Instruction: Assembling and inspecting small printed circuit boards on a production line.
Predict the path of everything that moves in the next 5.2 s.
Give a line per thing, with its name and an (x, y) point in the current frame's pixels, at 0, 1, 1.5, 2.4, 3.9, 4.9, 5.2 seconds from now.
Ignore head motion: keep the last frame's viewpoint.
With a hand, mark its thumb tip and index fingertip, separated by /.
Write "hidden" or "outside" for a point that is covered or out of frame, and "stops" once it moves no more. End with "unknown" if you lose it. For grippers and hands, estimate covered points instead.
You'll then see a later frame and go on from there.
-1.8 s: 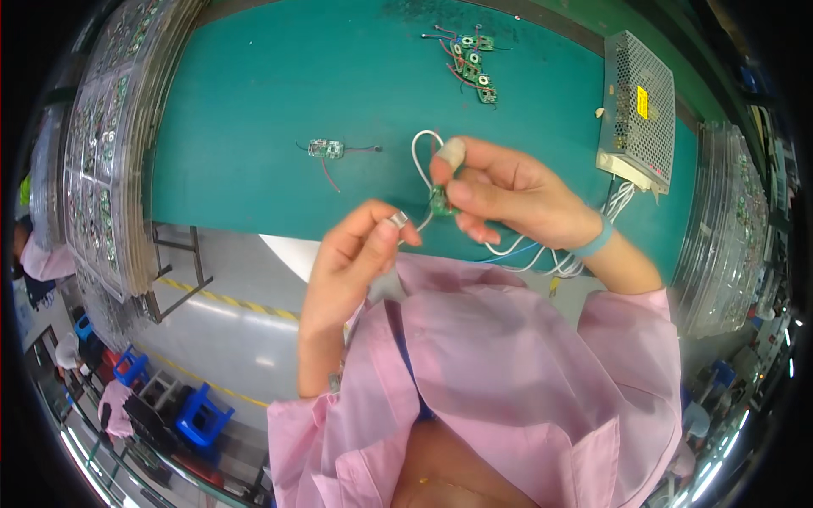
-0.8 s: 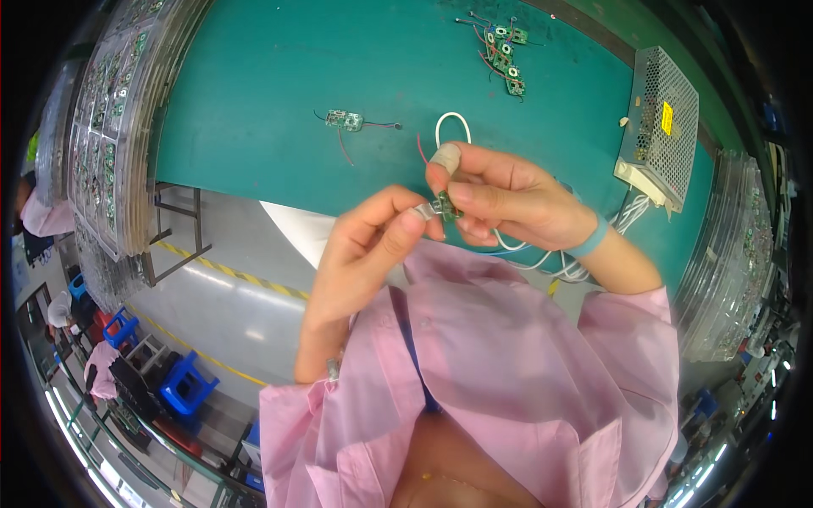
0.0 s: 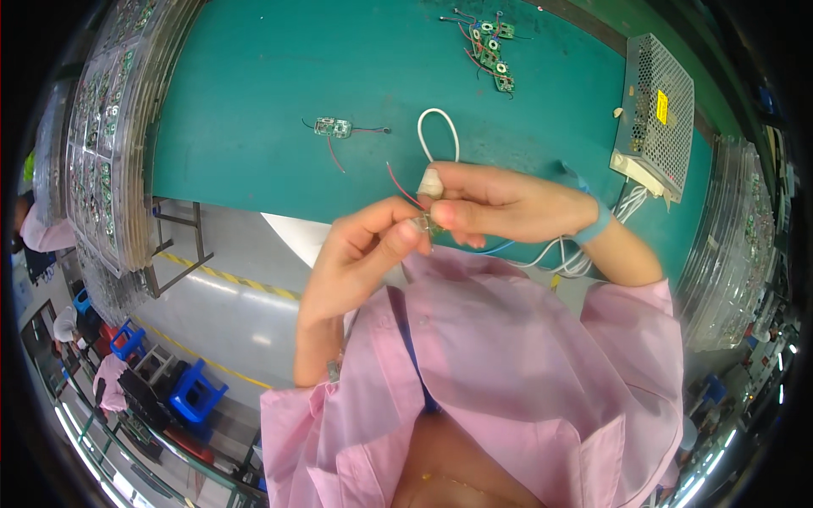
white cable with USB plug: (418, 224) (362, 236) (280, 253) (386, 181) (396, 194) (355, 249) (333, 233)
small green wired circuit board: (431, 224) (429, 75) (360, 90) stops
small green wired circuit board: (503, 79) (492, 58) (487, 47) (434, 130) (405, 167) (567, 78) (332, 98)
small green wired circuit board: (489, 57) (489, 57) (489, 57) (489, 57) (489, 57) (489, 57) (454, 68)
left hand: (414, 226)/(424, 241) (345, 240)/(368, 247) (267, 258)/(284, 272) (380, 196)/(403, 197) (393, 204)/(409, 199) (341, 247)/(364, 268) (316, 241)/(335, 261)
right hand: (438, 214)/(431, 216) (445, 116)/(436, 106) (490, 75)/(500, 52) (454, 128)/(428, 127) (419, 174)/(390, 179) (525, 133)/(532, 177) (380, 114)/(373, 93)

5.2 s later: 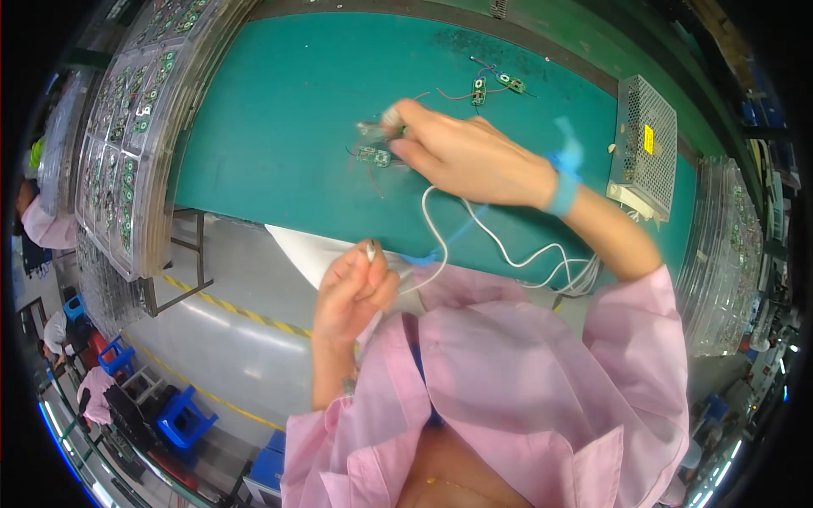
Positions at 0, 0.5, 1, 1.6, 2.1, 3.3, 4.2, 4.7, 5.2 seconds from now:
white cable with USB plug: (371, 251) (339, 230) (402, 209) (441, 195) (435, 205) (459, 247) (369, 173) (368, 245) (217, 316)
small green wired circuit board: (401, 125) (401, 125) (401, 125) (401, 125) (401, 125) (401, 125) (342, 141) (321, 156) (321, 156)
small green wired circuit board: (376, 130) (298, 178) stops
small green wired circuit board: (437, 128) (438, 126) (467, 129) (458, 163) (445, 176) (483, 236) (476, 142) (364, 116) (358, 121)
left hand: (355, 257)/(371, 278) (331, 236)/(347, 249) (394, 214)/(410, 232) (442, 208)/(451, 210) (434, 214)/(438, 213) (440, 247)/(459, 264) (371, 183)/(366, 180) (374, 251)/(381, 252) (228, 328)/(250, 329)
right hand: (418, 148)/(411, 129) (453, 134)/(452, 116) (475, 120)/(456, 130) (471, 166)/(441, 161) (459, 181)/(433, 187) (497, 217)/(479, 262) (498, 123)/(483, 169) (391, 108)/(391, 146) (483, 102)/(500, 98)

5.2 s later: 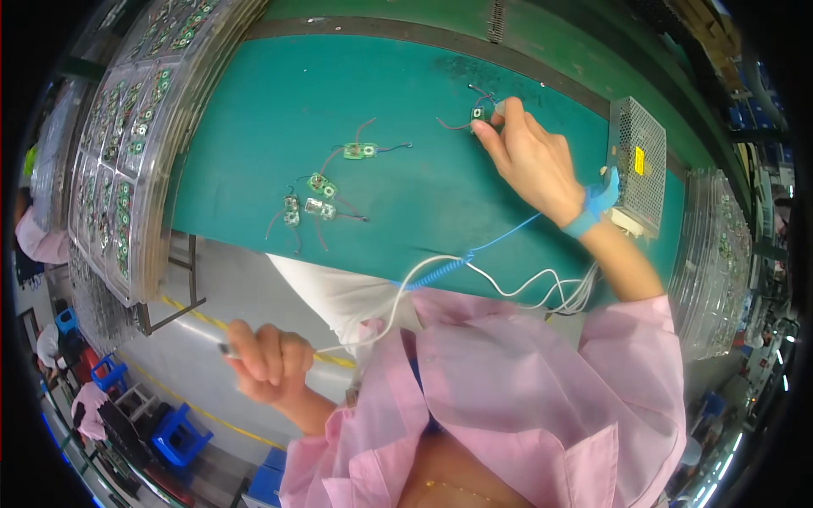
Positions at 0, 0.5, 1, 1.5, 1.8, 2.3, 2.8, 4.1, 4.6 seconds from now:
white cable with USB plug: (229, 351) (352, 262) (428, 227) (434, 239) (429, 240) (418, 232) (418, 243) (378, 282) (339, 270)
small green wired circuit board: (478, 118) (463, 132) (451, 191) (453, 207) (440, 210) (430, 216) (441, 236) (492, 170) (361, 190)
left hand: (241, 362)/(262, 362) (349, 271)/(368, 276) (428, 241)/(441, 226) (432, 248)/(445, 238) (428, 252)/(438, 241) (416, 245)/(427, 240) (408, 244)/(423, 269) (367, 282)/(382, 293) (334, 274)/(355, 281)
right hand: (483, 130)/(499, 125) (470, 137)/(464, 139) (464, 200)/(430, 190) (468, 216)/(438, 213) (459, 218)/(438, 222) (457, 193)/(438, 213) (452, 223)/(457, 266) (513, 160)/(491, 199) (436, 147)/(430, 121)

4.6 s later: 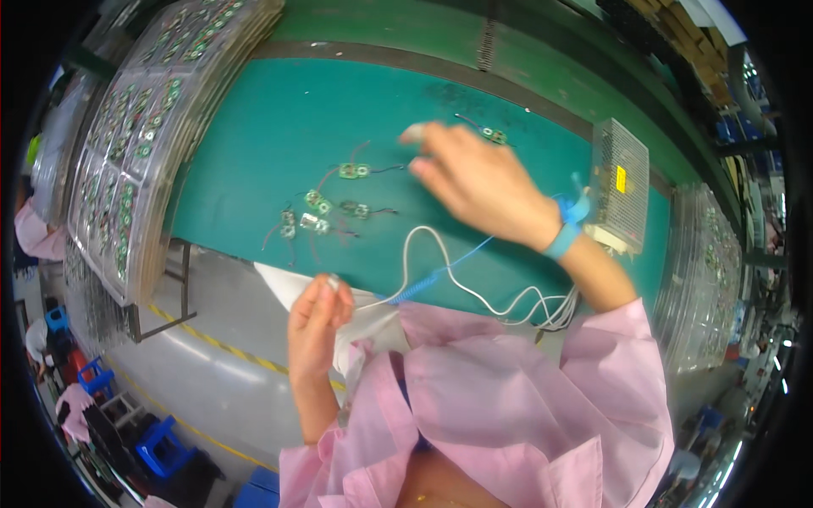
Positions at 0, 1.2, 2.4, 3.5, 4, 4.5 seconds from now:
white cable with USB plug: (333, 282) (419, 227) (415, 229) (401, 248) (411, 253) (389, 279)
small green wired circuit board: (494, 135) (437, 199) (427, 207) (427, 236) (423, 243) (561, 119)
left hand: (328, 286)/(348, 293) (414, 244)/(424, 229) (414, 243)/(415, 230) (386, 244)/(406, 267) (398, 247)/(412, 273) (375, 277)/(393, 296)
right hand: (428, 169)/(423, 144) (451, 201)/(426, 198) (441, 207)/(417, 211) (467, 182)/(444, 267) (437, 237)/(450, 283) (569, 134)/(565, 182)

